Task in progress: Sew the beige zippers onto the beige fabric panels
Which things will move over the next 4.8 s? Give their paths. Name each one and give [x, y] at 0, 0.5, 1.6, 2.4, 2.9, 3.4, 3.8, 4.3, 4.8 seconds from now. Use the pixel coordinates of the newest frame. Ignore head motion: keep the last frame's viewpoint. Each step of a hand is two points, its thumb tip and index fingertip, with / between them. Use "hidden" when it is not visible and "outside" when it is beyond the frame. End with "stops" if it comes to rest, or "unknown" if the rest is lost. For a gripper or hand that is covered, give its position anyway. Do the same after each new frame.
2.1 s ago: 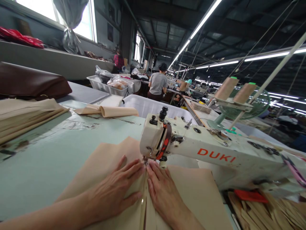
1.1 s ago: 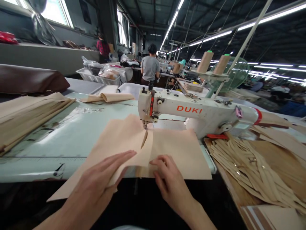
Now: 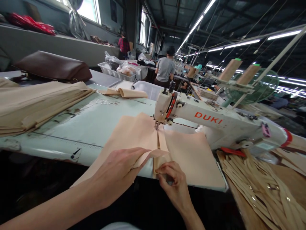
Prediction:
beige fabric panel with zipper: [154, 151] [156, 151] [154, 154] [154, 148] [155, 140] [156, 136] [155, 138] stops
left hand: [150, 155]/[154, 165] [148, 158]/[153, 166] [132, 187]/[153, 179] unknown
right hand: [161, 174]/[157, 175] [157, 174]/[152, 174] [161, 177]/[157, 181] [160, 155]/[152, 147] [161, 145]/[153, 138] [161, 133]/[159, 131] [159, 131]/[159, 132] [160, 132]/[160, 133] [160, 129]/[159, 130]

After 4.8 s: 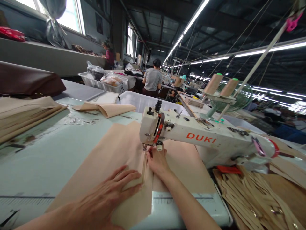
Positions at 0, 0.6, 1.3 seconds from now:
beige fabric panel with zipper: [142, 167] [142, 164] [143, 152]
left hand: outside/[144, 187] [124, 227]/[145, 183] [132, 193]/[148, 160]
right hand: [149, 151]/[148, 152] [151, 160]/[145, 159] [156, 161]/[145, 157]

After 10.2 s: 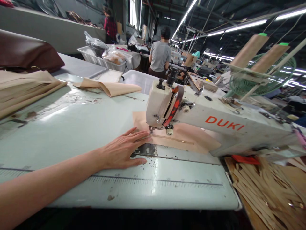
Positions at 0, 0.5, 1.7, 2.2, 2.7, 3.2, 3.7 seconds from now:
beige fabric panel with zipper: [173, 138] [168, 136] [173, 135] [185, 167] [178, 187] [183, 186] [181, 186]
left hand: [145, 161]/[153, 138] [144, 158]/[154, 141] [143, 157]/[156, 136] [133, 181]/[137, 172] outside [131, 218]/outside [137, 209]/[153, 215]

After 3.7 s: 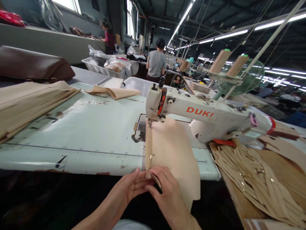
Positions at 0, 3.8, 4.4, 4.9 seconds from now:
beige fabric panel with zipper: [171, 157] [165, 139] stops
left hand: [141, 170]/[152, 175] [144, 140]/[154, 131] [142, 144]/[155, 140] [140, 145]/[154, 138]
right hand: [151, 184]/[148, 176] [153, 147]/[147, 150] [155, 138]/[151, 131] [155, 129]/[154, 128]

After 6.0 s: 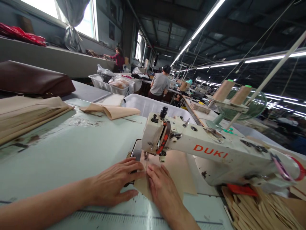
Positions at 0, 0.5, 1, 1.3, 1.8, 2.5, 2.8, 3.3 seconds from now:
beige fabric panel with zipper: [166, 172] [166, 169] [165, 170] [165, 168] [165, 169] [162, 204] [165, 196] [163, 192]
left hand: [134, 193]/[150, 177] [137, 181]/[151, 165] [139, 187]/[151, 164] [140, 186]/[151, 164] [141, 186]/[151, 164] [136, 190]/[148, 167] [135, 192]/[147, 168] [137, 188]/[147, 163]
right hand: [154, 178]/[145, 169] [153, 171]/[146, 161] [153, 171]/[148, 161] [153, 171]/[148, 162] [154, 169]/[149, 162] [152, 174]/[150, 161] [151, 175]/[148, 161] [151, 171]/[149, 157]

